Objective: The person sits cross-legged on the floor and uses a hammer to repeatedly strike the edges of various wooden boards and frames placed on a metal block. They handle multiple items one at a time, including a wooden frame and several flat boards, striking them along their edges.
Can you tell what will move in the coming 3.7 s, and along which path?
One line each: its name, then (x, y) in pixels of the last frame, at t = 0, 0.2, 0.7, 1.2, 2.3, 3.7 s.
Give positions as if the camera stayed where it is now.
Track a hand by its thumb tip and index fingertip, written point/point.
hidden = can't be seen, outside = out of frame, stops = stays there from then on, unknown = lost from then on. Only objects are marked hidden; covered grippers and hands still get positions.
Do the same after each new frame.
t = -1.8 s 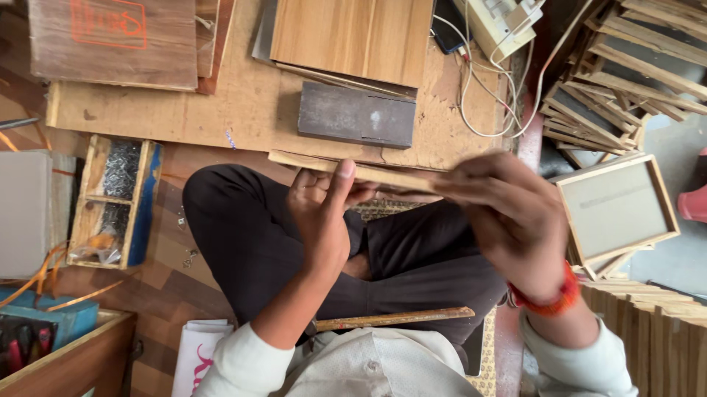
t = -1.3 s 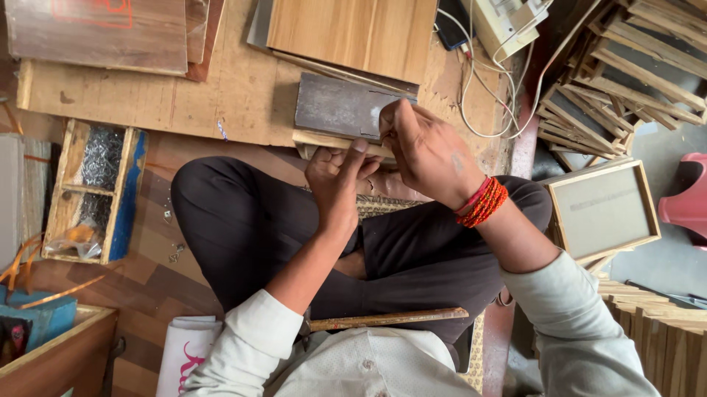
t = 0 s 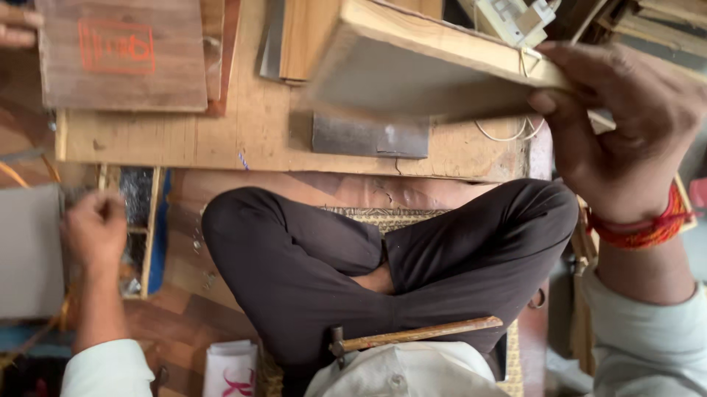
wood-grain framed board with orange stamps: (442, 72) (373, 57) (363, 62) (367, 72) (368, 81) (370, 53)
hammer with wooden handle: (411, 334) (411, 334) (411, 334) (403, 333) (434, 154) (469, 177)
left hand: (125, 192)/(125, 194) (142, 210)/(137, 200) (139, 202)/(134, 200) (324, 123)/(324, 118) (368, 129)/(366, 120) (423, 114)/(400, 72)
right hand: (547, 94)/(544, 69) (425, 117)/(425, 103) (397, 137)/(393, 127) (442, 336)/(422, 312) (445, 207)/(452, 181) (469, 235)/(486, 202)

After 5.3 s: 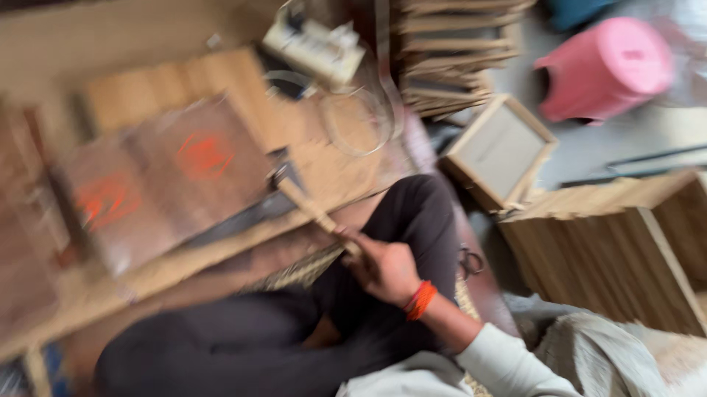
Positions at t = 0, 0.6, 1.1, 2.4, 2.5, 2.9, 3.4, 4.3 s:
wood-grain framed board with orange stamps: (164, 182) (164, 182) (173, 181) (170, 193) (167, 190) (159, 193) stops
hammer with wooden handle: (317, 215) (292, 234) (263, 243) (272, 245) (269, 246) (301, 230) (312, 236) (313, 221)
left hand: (37, 385)/(24, 385) (179, 231)/(173, 232) (218, 218)/(208, 220) (209, 225)/(196, 198) (208, 226)/(191, 196) (203, 234)/(213, 221) outside (25, 339)/(17, 336)
right hand: (346, 262)/(340, 229) (320, 271)/(309, 241) (304, 276)/(284, 250) (306, 277)/(291, 265) (306, 276)/(287, 260) (333, 273)/(320, 240) (323, 277)/(312, 256) (341, 262)/(331, 227)

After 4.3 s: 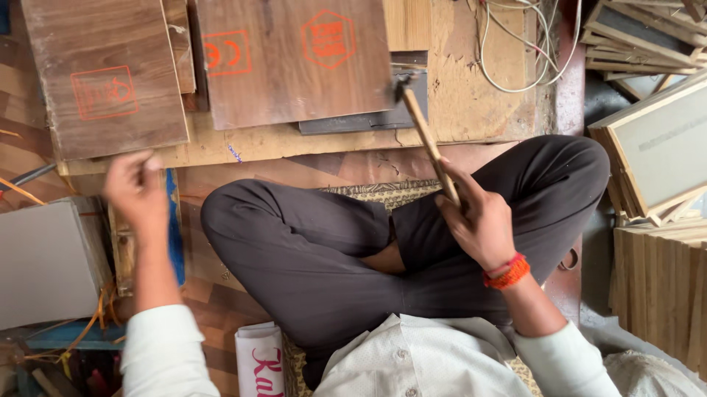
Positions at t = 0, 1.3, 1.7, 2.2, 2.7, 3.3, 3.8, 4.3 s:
wood-grain framed board with orange stamps: (295, 57) (285, 60) (283, 56) (284, 54) (335, 28) (337, 59) stops
hammer with wooden handle: (430, 147) (405, 151) (408, 148) (413, 154) (422, 147) (411, 147) (411, 150) (415, 144)
left hand: (158, 159)/(154, 154) (342, 108)/(352, 80) (342, 109)/(349, 66) (356, 103)/(350, 63) (314, 131)/(329, 106) (151, 201)/(152, 195) (150, 206)/(146, 205) (263, 131)/(266, 127)
right hand: (442, 200)/(447, 160) (434, 206)/(431, 176) (436, 204)/(433, 178) (429, 216)/(435, 177) (432, 210)/(442, 169) (421, 209)/(425, 168) (420, 210)/(423, 170) (430, 207)/(432, 169)

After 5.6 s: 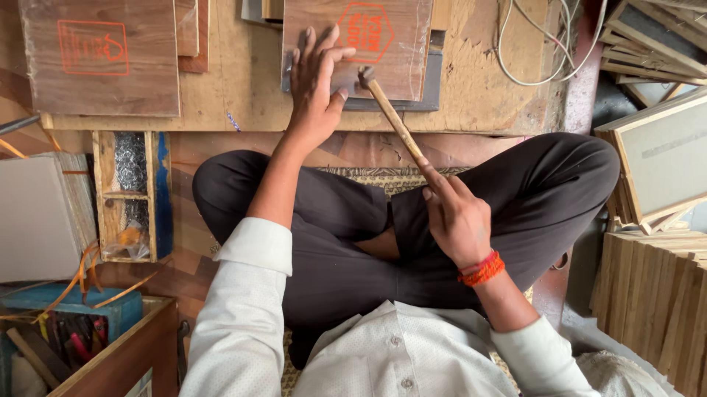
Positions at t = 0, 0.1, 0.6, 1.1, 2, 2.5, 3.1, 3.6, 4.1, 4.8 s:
wood-grain framed board with orange stamps: (357, 35) (357, 37) (357, 36) outside (475, 167) outside outside stops
hammer with wooden handle: (404, 135) (420, 135) (404, 143) (395, 268) (400, 284) stops
empty wooden frame: hidden hidden hidden hidden outside outside outside outside (561, 108) (454, 117)
left hand: (341, 89)/(350, 54) (342, 89)/(351, 52) (342, 90)/(347, 44) (356, 90)/(362, 82) (377, 126)/(372, 121) (372, 136)/(377, 129) (352, 145)/(354, 138) (371, 119)/(373, 107) (339, 141)/(352, 121) (293, 120)/(301, 92)
right hand: (432, 194)/(429, 165) (440, 198)/(443, 175) (432, 198)/(427, 171) (438, 294)/(427, 264) (592, 214)/(571, 228) (675, 214)/(655, 204) outside outside outside (626, 142)/(601, 157)

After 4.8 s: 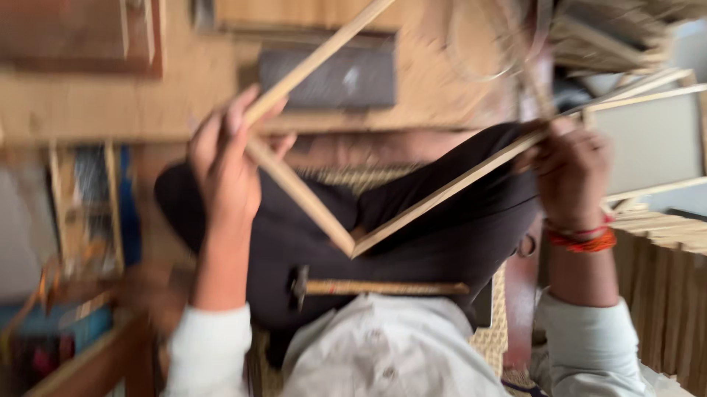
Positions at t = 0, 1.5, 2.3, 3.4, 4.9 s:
empty wooden frame: (398, 110) (310, 6) stops
left hand: (240, 120)/(249, 94) (105, 135)/(84, 124) (14, 262)/outside (4, 266)/outside (45, 282)/(39, 277)
right hand: (564, 127)/(543, 142) (418, 76)/(414, 57) (414, 68)/(414, 48) (408, 81)/(406, 58) (411, 84)/(409, 60)

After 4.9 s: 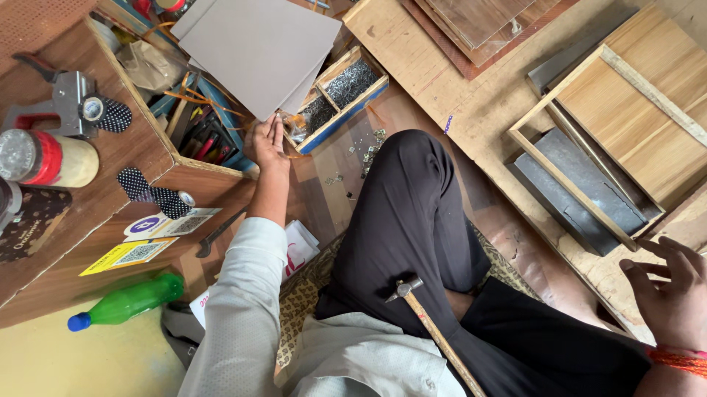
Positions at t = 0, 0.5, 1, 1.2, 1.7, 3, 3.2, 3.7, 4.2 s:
gray sheet: (260, 46) (259, 46) (271, 65) (272, 68) (276, 84) (279, 71) (290, 67) (382, 50) (631, 111)
gray sheet: hidden hidden hidden hidden hidden (303, 78) (299, 83) (268, 76) (280, 45)
left hand: (262, 117)/(261, 111) (269, 115)/(266, 114) (278, 137)/(279, 136) (274, 137)/(274, 138) (297, 151)/(295, 155) (313, 170)/(299, 172) (299, 166)/(290, 169) (244, 148)/(246, 146) (297, 117)/(297, 111)
right hand: (625, 262)/(643, 247) (624, 261)/(643, 247) (625, 261)/(642, 248) (625, 263)/(640, 249) (471, 208)/(475, 182) (330, 172)/(320, 162) (346, 158)/(342, 146) (468, 81)/(482, 65) (677, 238)/(678, 229)

